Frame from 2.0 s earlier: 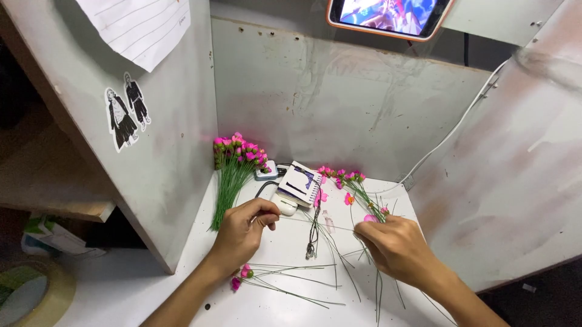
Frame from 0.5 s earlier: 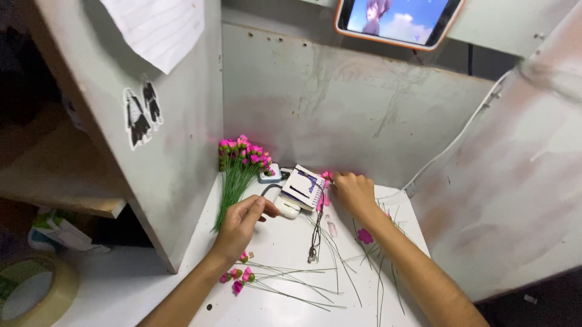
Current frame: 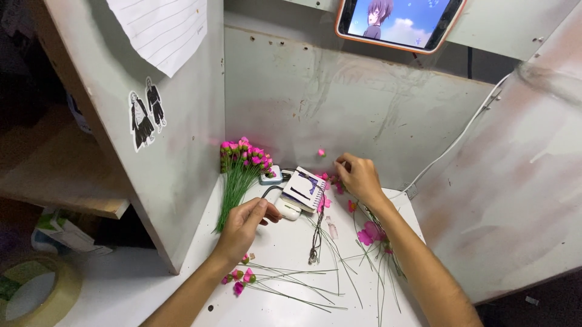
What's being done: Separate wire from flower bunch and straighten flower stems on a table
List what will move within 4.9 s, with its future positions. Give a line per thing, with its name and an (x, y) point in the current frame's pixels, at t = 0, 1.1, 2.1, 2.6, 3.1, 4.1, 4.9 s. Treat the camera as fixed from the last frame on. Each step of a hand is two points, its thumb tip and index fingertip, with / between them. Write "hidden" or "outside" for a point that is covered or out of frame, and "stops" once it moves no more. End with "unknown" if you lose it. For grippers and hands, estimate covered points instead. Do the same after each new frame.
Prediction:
pink flower on wire stem: (344, 169) (291, 219) (290, 222) (291, 225) (291, 226) (289, 226) (288, 222)
left hand: (265, 200)/(280, 216) (280, 210)/(284, 219) (282, 218)/(282, 231) (286, 226)/(283, 240) (285, 223)/(282, 236) (289, 221)/(291, 226) (280, 220)/(284, 222)
right hand: (335, 166)/(335, 164) (296, 221)/(296, 224) (289, 221)/(289, 232) (290, 222)/(296, 237) (293, 224)/(287, 222) (291, 228)/(297, 236) (292, 224)/(299, 233)

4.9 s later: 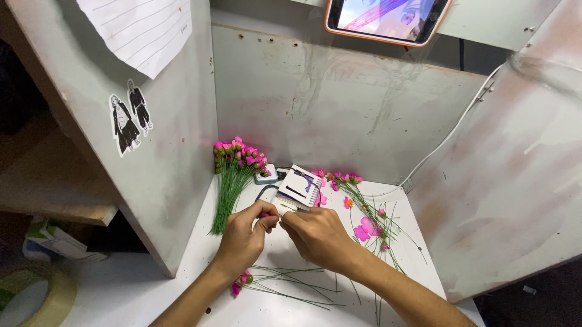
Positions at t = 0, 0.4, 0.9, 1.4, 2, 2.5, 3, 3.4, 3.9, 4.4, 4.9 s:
pink flower on wire stem: (280, 219) (292, 226) (302, 235) (288, 271) hidden hidden hidden hidden hidden hidden hidden
pink flower on wire stem: hidden hidden hidden hidden (340, 181) (380, 156) (407, 147) (392, 152) (410, 144) (419, 138) (421, 137)
small bunch of pink flowers: (358, 196) (358, 196) (358, 196) (358, 196) (358, 196) (364, 167) (374, 159) (371, 173) (379, 174) (380, 169) (380, 169)
left hand: (273, 217)/(276, 219) (260, 207)/(262, 210) (262, 209)/(263, 213) (248, 198)/(257, 189) (252, 203)/(263, 202) (255, 203)/(266, 206) (257, 205)/(268, 209) (258, 206)/(268, 210) (260, 208)/(271, 211) (262, 210)/(272, 214) (264, 212)/(273, 216)
right hand: (284, 221)/(292, 230) (317, 239)/(326, 250) (345, 264)/(351, 270) (326, 277)/(321, 278) (345, 190)/(346, 187) (378, 156)/(377, 160) (404, 148)/(398, 151) (394, 153)/(393, 155) (408, 147)/(409, 150) (417, 143)/(414, 144) (421, 139)/(415, 142)

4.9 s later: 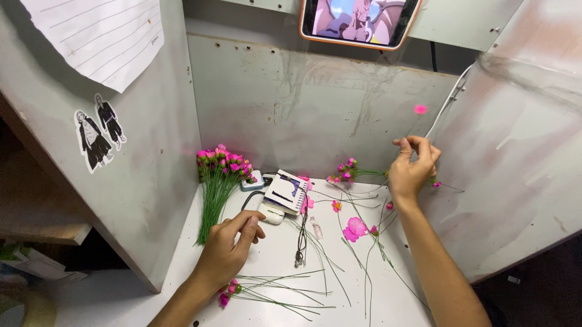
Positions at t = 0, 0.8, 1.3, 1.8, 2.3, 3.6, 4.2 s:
pink flower on wire stem: (406, 139) (319, 194) (278, 212) (268, 209) (273, 225) (294, 243) (294, 243)
small bunch of pink flowers: (367, 173) (364, 189) (340, 192) (347, 195) (347, 195) (367, 149) (324, 257)
white charging cable: (431, 129) (431, 129) (431, 129) (431, 129) (431, 129) (432, 139) (415, 135)
left hand: (254, 222)/(264, 225) (265, 226)/(265, 205) (263, 227)/(267, 226) (257, 222)/(259, 225) (266, 233)/(268, 232) (270, 240)/(270, 233) (295, 241)/(295, 216)
right hand: (405, 140)/(400, 143) (319, 198)/(324, 187) (309, 193)/(304, 195) (402, 185)/(390, 176) (365, 202)/(361, 195) (355, 155)/(355, 155) (300, 227)/(295, 190)

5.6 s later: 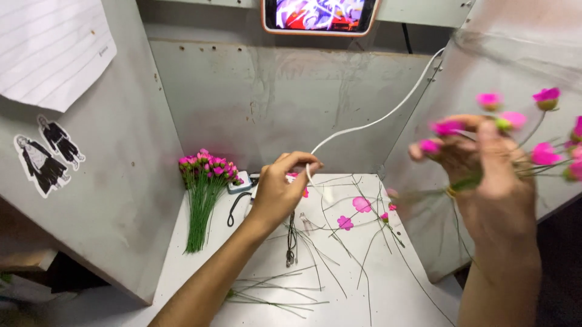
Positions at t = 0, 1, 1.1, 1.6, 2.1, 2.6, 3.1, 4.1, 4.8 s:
small bunch of pink flowers: (486, 163) (508, 172) (503, 174) (495, 177) (413, 183) (374, 171) (375, 180) (358, 218) (367, 234)
white charging cable: (384, 116) (344, 73) (335, 103) stops
yellow rubber band: (450, 192) (471, 206) (466, 207) (459, 206) hidden hidden hidden (324, 200) (307, 183)
left hand: (315, 167)/(319, 165) (228, 45)/(245, 61) (237, 48)/(249, 59) (243, 84)/(258, 83) (367, 210)/(367, 196) (353, 203)/(353, 201) (346, 216)/(340, 227) (315, 192)/(317, 190) (300, 177)/(304, 182)
right hand: (485, 125)/(448, 129) (541, 122)/(486, 135) (531, 123)/(479, 137) (511, 125)/(464, 142) (411, 153)/(397, 187) (381, 147)/(361, 164) (387, 148)/(366, 166) (360, 207)/(351, 224) (383, 252)/(373, 239)

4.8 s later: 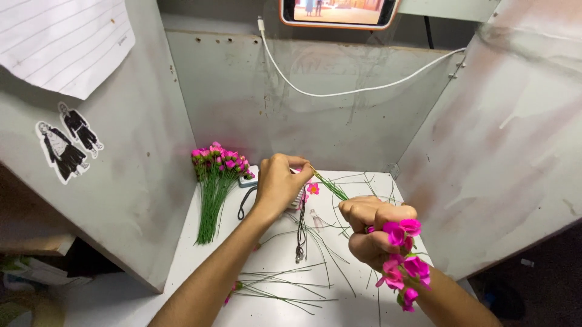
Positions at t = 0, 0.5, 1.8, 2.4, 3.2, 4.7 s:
small bunch of pink flowers: (375, 223) (403, 212) (481, 160) (449, 154) (449, 160) (395, 164)
yellow rubber band: (315, 172) (326, 176) (375, 173) (356, 192) (339, 187) hidden
left hand: (308, 167)/(311, 172) (320, 175)/(327, 177) (307, 195)/(307, 190) (352, 195)/(356, 202) (333, 186)/(340, 193) (337, 225)/(339, 191)
right hand: (391, 241)/(381, 229) (435, 217)/(404, 213) (551, 113)/(515, 134) (493, 106)/(463, 132) (509, 116)/(472, 139) (378, 136)/(381, 148)

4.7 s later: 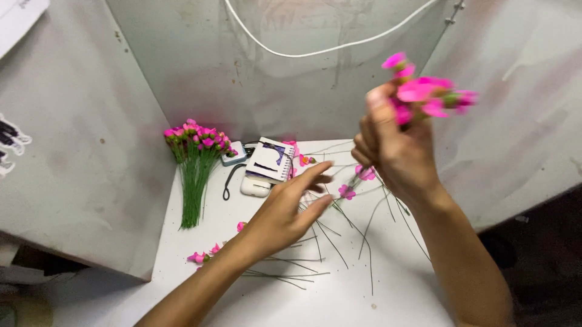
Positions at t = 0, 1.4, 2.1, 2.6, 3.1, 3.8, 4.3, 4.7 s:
pink flower on wire stem: hidden (284, 214) (293, 232) stops
small bunch of pink flowers: (393, 127) (335, 172) stops
left hand: (330, 200)/(331, 162) (283, 221)/(288, 211) (291, 233)/(290, 233) (292, 235)/(284, 245) (291, 231)/(286, 239) (288, 230)/(288, 242) (287, 232)/(285, 251) (288, 239)/(295, 227)
right hand: (372, 94)/(376, 109) (282, 219)/(278, 205) (291, 234)/(296, 228) (290, 247)/(296, 241) (295, 240)/(290, 238) (300, 233)/(296, 231) (297, 238)/(293, 235) (295, 238)/(295, 237)

